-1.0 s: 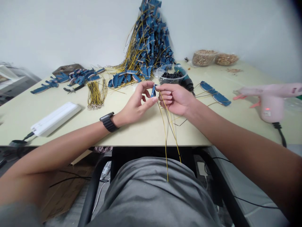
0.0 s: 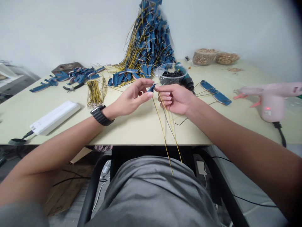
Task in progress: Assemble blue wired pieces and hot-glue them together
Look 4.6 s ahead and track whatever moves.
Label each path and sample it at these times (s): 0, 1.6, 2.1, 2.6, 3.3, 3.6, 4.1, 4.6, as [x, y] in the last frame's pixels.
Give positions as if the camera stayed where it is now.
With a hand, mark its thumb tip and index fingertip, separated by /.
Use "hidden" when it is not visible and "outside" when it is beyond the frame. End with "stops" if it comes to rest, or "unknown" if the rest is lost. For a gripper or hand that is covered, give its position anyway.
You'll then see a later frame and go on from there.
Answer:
blue piece with wires: [151, 89] [144, 92] stops
pink hot glue gun: [272, 96] [272, 96] [227, 76] [196, 61] [178, 80] [177, 82] stops
left hand: [154, 95]/[154, 85] [137, 83]/[149, 94] [140, 84]/[148, 97] [138, 80]/[148, 95] [136, 81]/[148, 95] [136, 82]/[148, 95] [138, 79]/[146, 96] [133, 78]/[147, 95]

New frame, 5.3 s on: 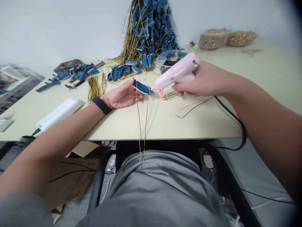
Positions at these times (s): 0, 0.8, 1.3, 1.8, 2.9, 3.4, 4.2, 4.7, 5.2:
pink hot glue gun: [180, 71] [180, 71] [179, 70] [180, 67] [176, 62] [170, 62] stops
left hand: [140, 73]/[148, 89] [137, 73]/[146, 88] [140, 75]/[145, 90] [142, 78]/[147, 90] [142, 77]/[147, 90] [143, 77]/[149, 88] [145, 80]/[149, 90] stops
right hand: [170, 94]/[180, 90] [174, 91]/[180, 90] [172, 91]/[178, 90] [168, 91]/[178, 86] [156, 90]/[165, 85] [155, 89]/[164, 90] [155, 89]/[167, 89] [151, 91]/[167, 88] [162, 87]/[167, 88]

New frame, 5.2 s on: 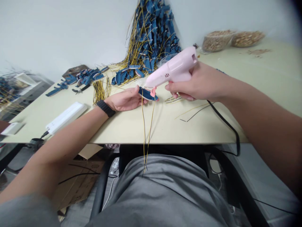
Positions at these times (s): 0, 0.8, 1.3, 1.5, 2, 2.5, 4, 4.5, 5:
pink hot glue gun: [175, 68] [176, 69] [176, 68] [175, 68] [174, 67] [179, 65] [175, 73] outside [296, 70]
left hand: [148, 83]/[152, 93] [146, 84]/[152, 95] [144, 84]/[152, 94] [143, 89]/[153, 94] [145, 82]/[152, 94] [145, 86]/[151, 93] [142, 88]/[152, 96] stops
right hand: [165, 91]/[171, 92] [170, 91]/[173, 92] [163, 93]/[175, 92] [160, 93]/[175, 92] [160, 94]/[174, 92] [163, 93]/[172, 90] [167, 96]/[173, 94] [241, 75]/[248, 75] [269, 86]/[271, 91]

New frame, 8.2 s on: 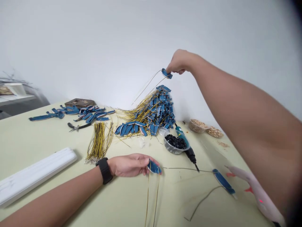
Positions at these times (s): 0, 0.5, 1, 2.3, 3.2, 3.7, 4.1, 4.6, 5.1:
blue piece with wires: [154, 167] [154, 166] [157, 173] [152, 165] [158, 177] [159, 180] [157, 178] [155, 177] [158, 134]
blue piece with wires: [224, 182] [224, 182] [224, 182] [210, 163] [210, 166] stops
left hand: [149, 160]/[159, 165] [150, 160]/[159, 165] [152, 161]/[156, 167] [145, 152]/[154, 164] [154, 166]/[157, 169] [150, 169]/[158, 169] [147, 171]/[155, 169] [140, 153]/[152, 154] [142, 102]/[156, 121]
right hand: [169, 72]/[172, 74] [182, 91]/[182, 91] [219, 162]/[221, 165] [208, 158]/[210, 160] [206, 146]/[204, 146] [160, 166]/[158, 165] [155, 170]/[155, 171] [163, 169]/[162, 178] [166, 133]/[160, 129]

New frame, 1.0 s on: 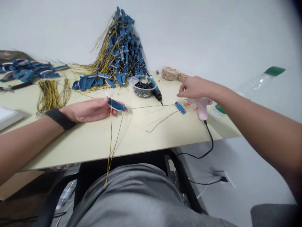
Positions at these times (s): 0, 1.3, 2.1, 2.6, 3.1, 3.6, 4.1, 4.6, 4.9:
blue piece with wires: [117, 105] [117, 106] [118, 108] [117, 109] [116, 108] [106, 101] [105, 62] [133, 85] [133, 87]
blue piece with wires: [180, 108] [173, 100] [171, 98] stops
left hand: [111, 98]/[122, 107] [111, 98]/[123, 107] [113, 101]/[123, 108] [108, 103]/[123, 108] [105, 105]/[120, 108] [86, 85]/[117, 97] [70, 13]/[115, 61] [127, 68]/[136, 87] [127, 73]/[136, 90]
right hand: [179, 94]/[180, 97] [174, 98]/[176, 99] [172, 86]/[171, 88] [124, 104]/[123, 104] [119, 108]/[120, 109] [119, 98]/[115, 102] [117, 61]/[113, 61] [141, 84]/[138, 86] [135, 91]/[139, 89]

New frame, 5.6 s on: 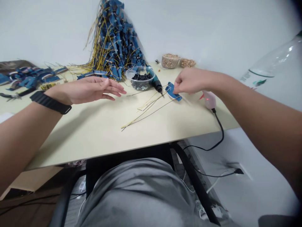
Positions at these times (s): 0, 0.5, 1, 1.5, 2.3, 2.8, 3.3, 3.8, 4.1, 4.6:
blue piece with wires: [174, 93] [182, 97] stops
blue piece without wires: hidden hidden hidden hidden [90, 90] [107, 104] [107, 104] [107, 104] [107, 104] [110, 102]
thin yellow wire: hidden hidden hidden hidden hidden hidden hidden [86, 94] [84, 85] [81, 68]
left hand: [109, 78]/[121, 89] [117, 88]/[121, 100] [117, 89]/[101, 94] [80, 83]/[84, 82] [92, 88]/[87, 91] [87, 89]/[82, 93] [49, 101]/[45, 104] [89, 97]/[94, 96] [79, 87]/[86, 86] [78, 57]/[84, 65]
right hand: [173, 94]/[179, 93] [180, 98]/[186, 96] [164, 84]/[165, 87] [132, 92]/[132, 95] [129, 93]/[130, 97] [129, 94]/[131, 98] [129, 96]/[130, 100] [128, 97]/[130, 101] [122, 98]/[122, 100] [110, 113]/[101, 94]

